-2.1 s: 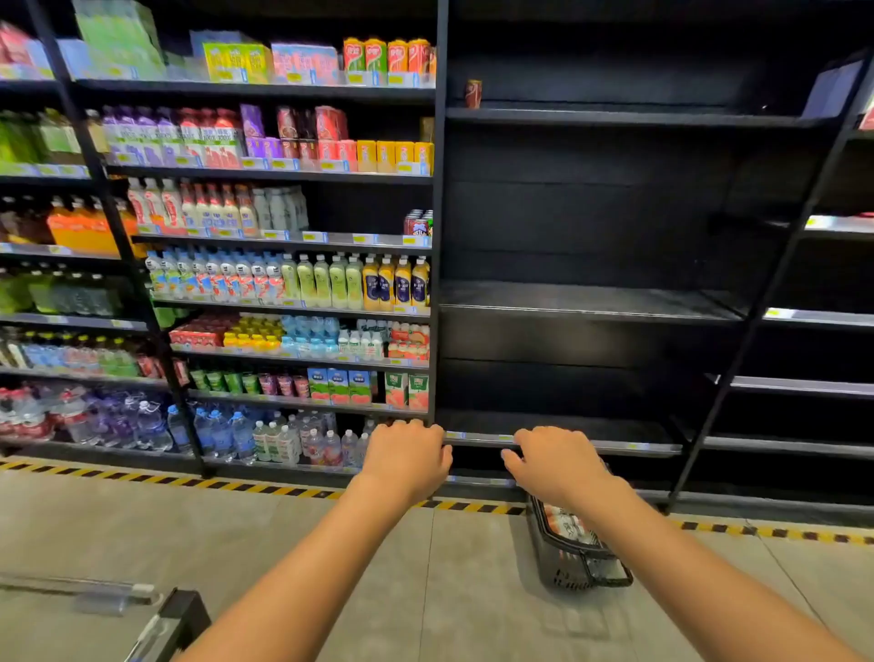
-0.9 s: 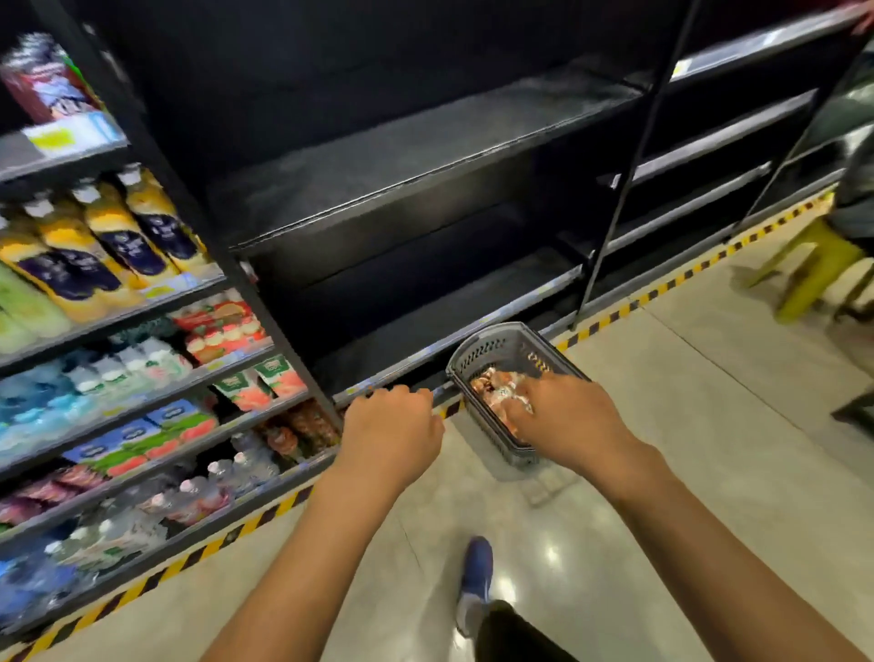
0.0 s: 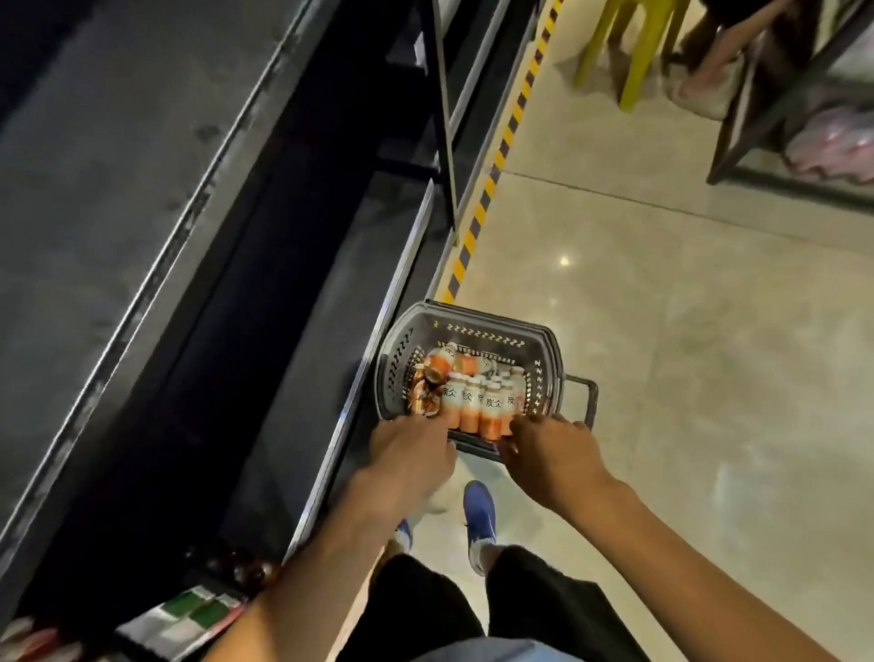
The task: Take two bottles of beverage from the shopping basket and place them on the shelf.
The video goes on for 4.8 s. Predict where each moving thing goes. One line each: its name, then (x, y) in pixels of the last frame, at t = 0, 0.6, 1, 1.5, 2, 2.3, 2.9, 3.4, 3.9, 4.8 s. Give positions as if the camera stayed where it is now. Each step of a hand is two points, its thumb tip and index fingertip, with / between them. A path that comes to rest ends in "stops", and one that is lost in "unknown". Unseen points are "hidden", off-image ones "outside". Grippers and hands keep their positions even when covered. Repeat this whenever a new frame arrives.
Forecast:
white and orange latte bottle: hidden (451, 379) (451, 397) (452, 400) (455, 392) (442, 344) (395, 268) (223, 311) outside hidden
white and orange latte bottle: hidden (484, 388) (488, 403) (489, 407) (496, 399) (520, 356) (518, 291) (379, 258) outside hidden
left hand: (451, 432)/(444, 426) (460, 396)/(459, 407) (459, 395)/(448, 389) (468, 396)/(446, 389) (470, 389)/(458, 373) (462, 340)/(445, 324) (423, 255)/(395, 236) (229, 268)/(178, 266) unknown
right hand: (497, 435)/(508, 425) (478, 398)/(485, 402) (477, 399)/(497, 399) (474, 394)/(503, 403) (483, 383)/(497, 387) (502, 335)/(521, 337) (484, 249)/(516, 254) (301, 231)/(342, 219) unknown

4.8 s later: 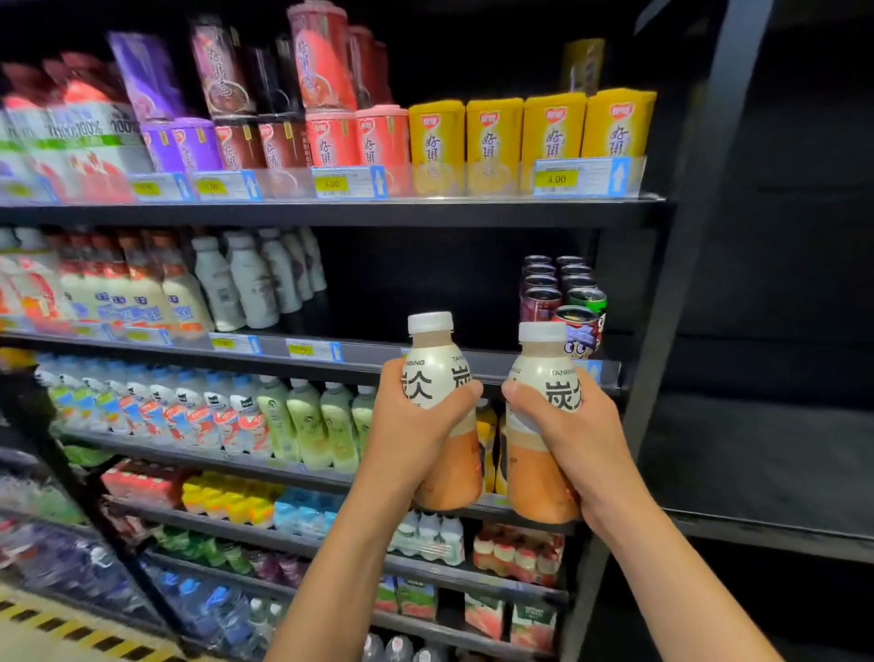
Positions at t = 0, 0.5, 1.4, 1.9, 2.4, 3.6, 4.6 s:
white and orange latte bottle: (441, 410) (381, 306) (400, 273) (410, 268) (415, 261) (418, 257) (396, 259)
white and orange latte bottle: (544, 420) (446, 304) (443, 277) (450, 269) (448, 262) (445, 257) (414, 256)
left hand: (478, 386)/(439, 368) (397, 279)/(385, 284) (414, 259)/(399, 260) (427, 258)/(411, 256) (429, 252)/(416, 260) (429, 249)/(405, 249) (490, 368)/(482, 374)
right hand: (503, 385)/(519, 374) (428, 279)/(444, 278) (426, 264)/(446, 263) (429, 271)/(455, 261) (438, 274)/(465, 262) (439, 267)/(468, 262) (529, 377)/(554, 402)

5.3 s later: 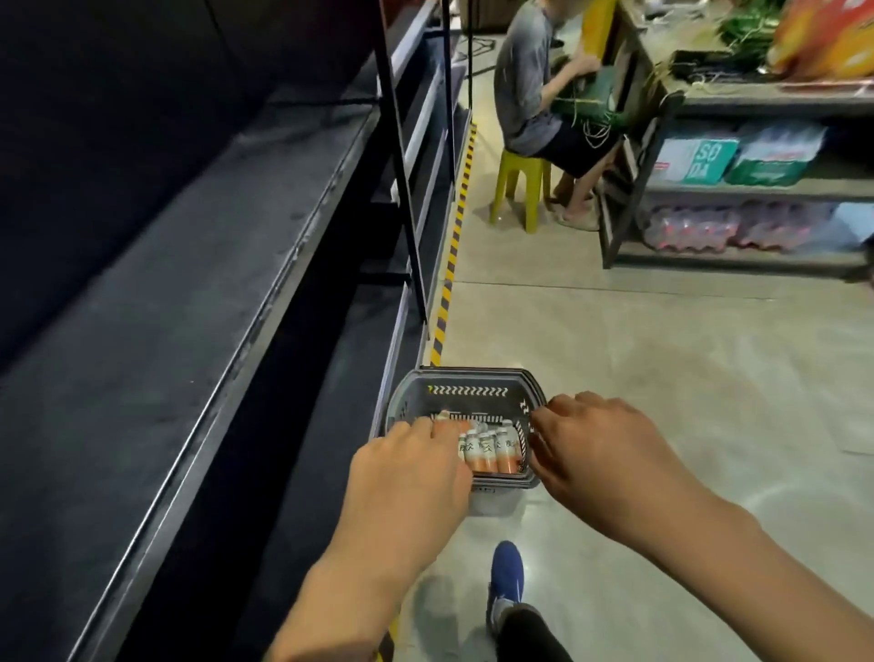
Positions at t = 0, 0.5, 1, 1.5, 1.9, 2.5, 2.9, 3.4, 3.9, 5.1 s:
slim brown coffee bottle: hidden hidden (429, 411) (415, 449) (422, 448) (453, 379) (456, 313) (400, 284) (177, 352) hidden
white and orange latte bottle: hidden (473, 449) (473, 449) (470, 450) (473, 449) (495, 378) (503, 312) (475, 261) (289, 278) hidden
left hand: (456, 445)/(455, 453) (460, 363)/(456, 369) (435, 422)/(430, 424) (435, 451)/(414, 448) (435, 451)/(417, 447) (469, 375)/(454, 368) (477, 301)/(464, 299) (420, 268)/(406, 265) (205, 310)/(170, 318) unknown
right hand: (540, 468)/(561, 460) (503, 368)/(506, 374) (470, 422)/(477, 425) (460, 449)/(485, 444) (460, 447)/(481, 446) (481, 373)/(497, 372) (484, 308)/(500, 297) (449, 262)/(461, 246) (246, 294)/(258, 264) unknown

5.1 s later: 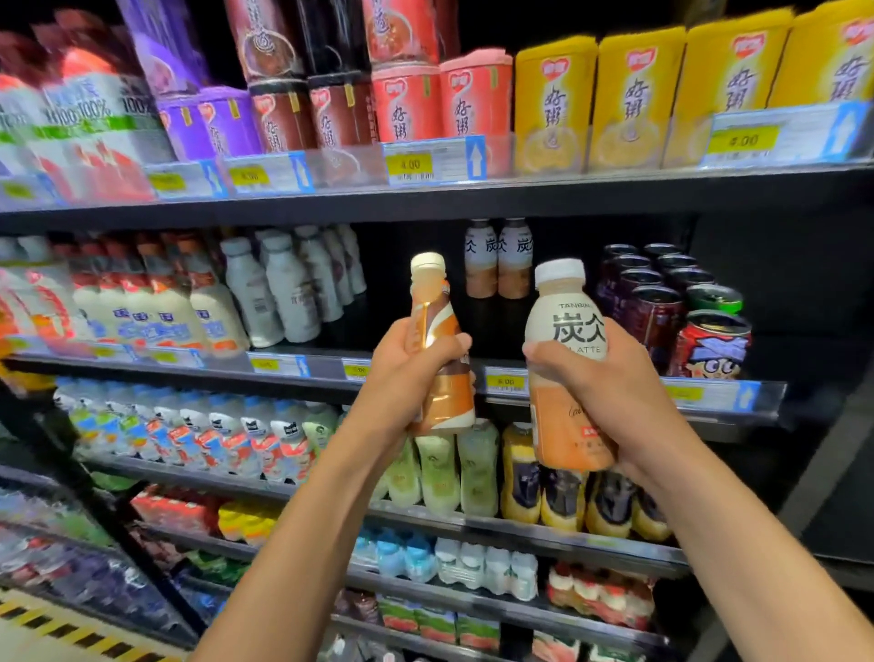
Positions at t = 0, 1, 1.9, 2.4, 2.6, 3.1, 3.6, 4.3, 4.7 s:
slim brown coffee bottle: (438, 344) (432, 272) (424, 255) (425, 254) (424, 253) (423, 253) (423, 258) (415, 253) hidden
white and orange latte bottle: (568, 364) (526, 270) (542, 256) (543, 254) (542, 253) (545, 253) (538, 258) (508, 253) hidden
left hand: (467, 342)/(449, 336) (448, 270)/(428, 261) (438, 260)/(424, 245) (436, 260)/(415, 256) (434, 260)/(415, 256) (432, 261)/(416, 257) (430, 260)/(408, 258) (596, 347)/(562, 369) outside/(812, 620)
right hand: (524, 346)/(545, 332) (504, 265)/(532, 245) (527, 257)/(571, 246) (530, 257)/(568, 245) (530, 258)/(568, 244) (531, 256)/(567, 246) (540, 260)/(562, 266) (623, 371)/(641, 413) outside

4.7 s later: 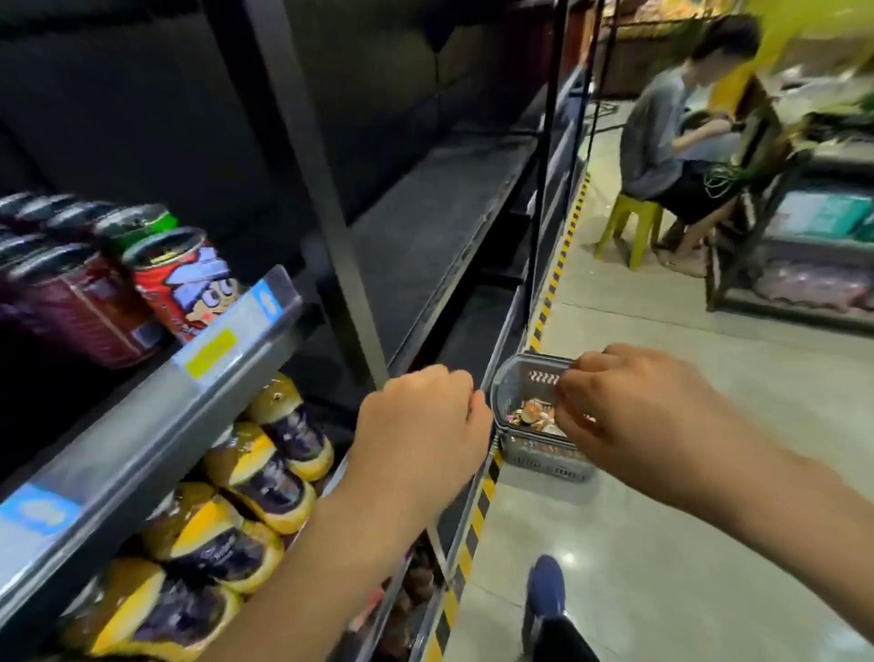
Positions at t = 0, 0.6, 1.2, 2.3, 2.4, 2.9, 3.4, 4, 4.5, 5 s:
slim brown coffee bottle: hidden (535, 425) (535, 425) (535, 433) (537, 434) (566, 368) (589, 262) (538, 203) (462, 261) outside
white and orange latte bottle: hidden (590, 430) (590, 430) (588, 437) (587, 437) (601, 377) (635, 274) (576, 196) (516, 179) (442, 420)
left hand: (482, 381)/(453, 418) (563, 320)/(561, 329) (557, 355)/(553, 358) (549, 433)/(526, 432) (548, 431)/(529, 432) (575, 369)/(572, 371) (601, 259)/(593, 261) (548, 190)/(536, 203) (470, 233)/(445, 243) (274, 605)/outside
right hand: (553, 401)/(579, 421) (616, 318)/(626, 330) (600, 359)/(605, 367) (576, 428)/(596, 437) (578, 428)/(596, 437) (589, 371)/(602, 380) (622, 269)/(633, 274) (557, 202)/(561, 195) (506, 190)/(472, 184) (435, 465)/(308, 412)

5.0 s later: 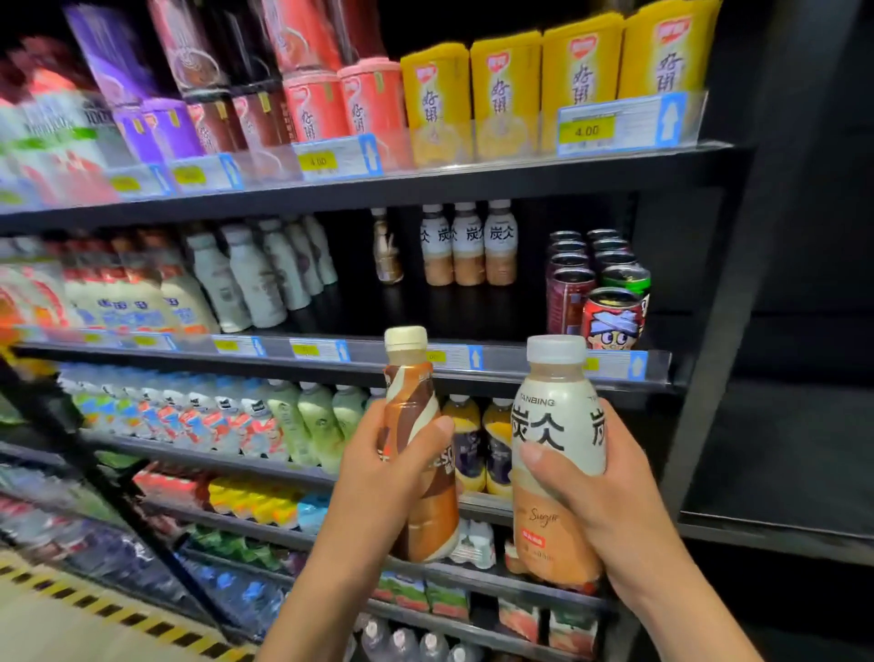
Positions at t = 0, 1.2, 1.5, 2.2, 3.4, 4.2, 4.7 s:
slim brown coffee bottle: (417, 444) (373, 260) (386, 261) (396, 246) (396, 238) (375, 243) hidden
white and orange latte bottle: (557, 460) (431, 262) (432, 265) (433, 257) (433, 253) (437, 264) (437, 264)
left hand: (458, 422)/(440, 415) (390, 251)/(379, 247) (405, 263)/(390, 247) (411, 254)/(396, 254) (407, 251)/(393, 250) (424, 288)/(416, 291) (528, 411)/(514, 401)
right hand: (529, 460)/(536, 403) (391, 241)/(424, 242) (392, 259)/(431, 248) (405, 261)/(441, 248) (409, 258)/(442, 252) (449, 292)/(463, 294) (642, 485)/(637, 475)

